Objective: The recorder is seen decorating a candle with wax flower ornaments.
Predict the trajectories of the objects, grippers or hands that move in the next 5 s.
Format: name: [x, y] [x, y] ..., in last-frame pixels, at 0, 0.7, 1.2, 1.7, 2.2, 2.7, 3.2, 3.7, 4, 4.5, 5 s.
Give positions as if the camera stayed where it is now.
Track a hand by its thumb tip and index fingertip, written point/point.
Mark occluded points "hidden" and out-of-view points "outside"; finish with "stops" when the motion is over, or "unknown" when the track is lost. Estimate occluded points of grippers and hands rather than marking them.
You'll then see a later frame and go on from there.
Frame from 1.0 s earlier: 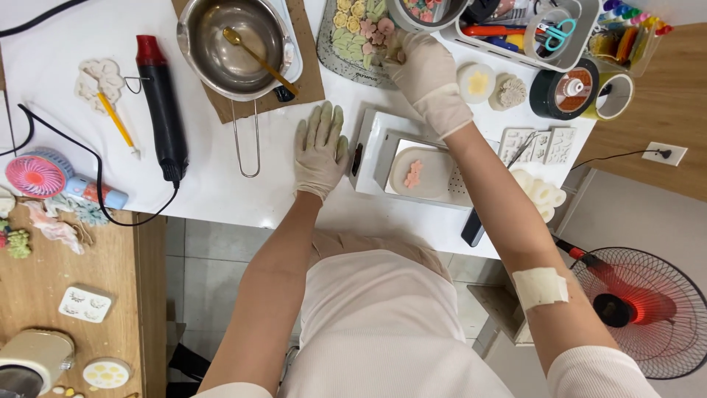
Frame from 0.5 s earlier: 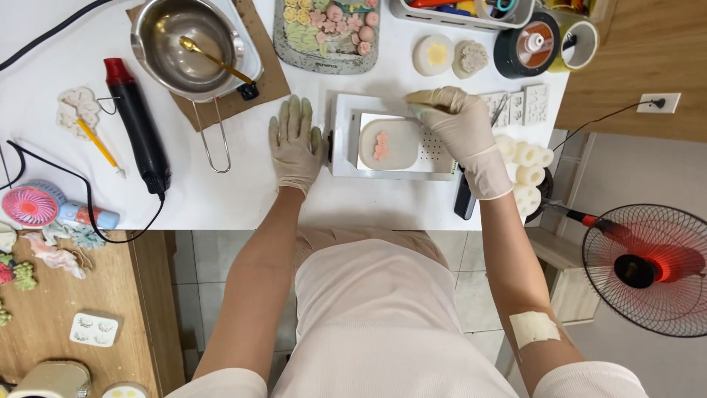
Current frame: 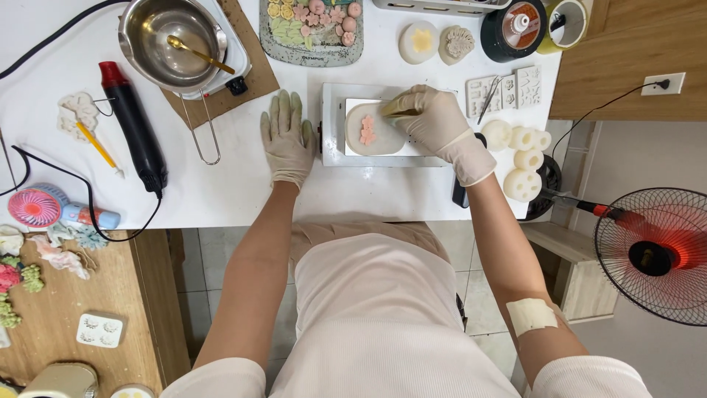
small pink wax flower: hidden [382, 114] [375, 111] [377, 110] [375, 107] [368, 104] [374, 96] stops
left hand: [307, 124]/[293, 94] [308, 124]/[294, 94] [307, 124]/[295, 94] [309, 123]/[296, 93] [307, 120]/[294, 92] [231, 145]/[214, 126] [194, 93]/[260, 62] [290, 100]/[353, 84] [261, 105]/[323, 85] [211, 124]/[282, 109] [177, 156]/[270, 133]
right hand: [398, 123]/[386, 108] [389, 116]/[389, 106] [388, 115]/[381, 103] [393, 114]/[387, 97] [390, 113]/[378, 97] [387, 112]/[376, 95] [388, 107]/[390, 82] [370, 106]/[375, 113] [362, 83]/[375, 97] [313, 88]/[301, 105] [349, 54]/[351, 69]

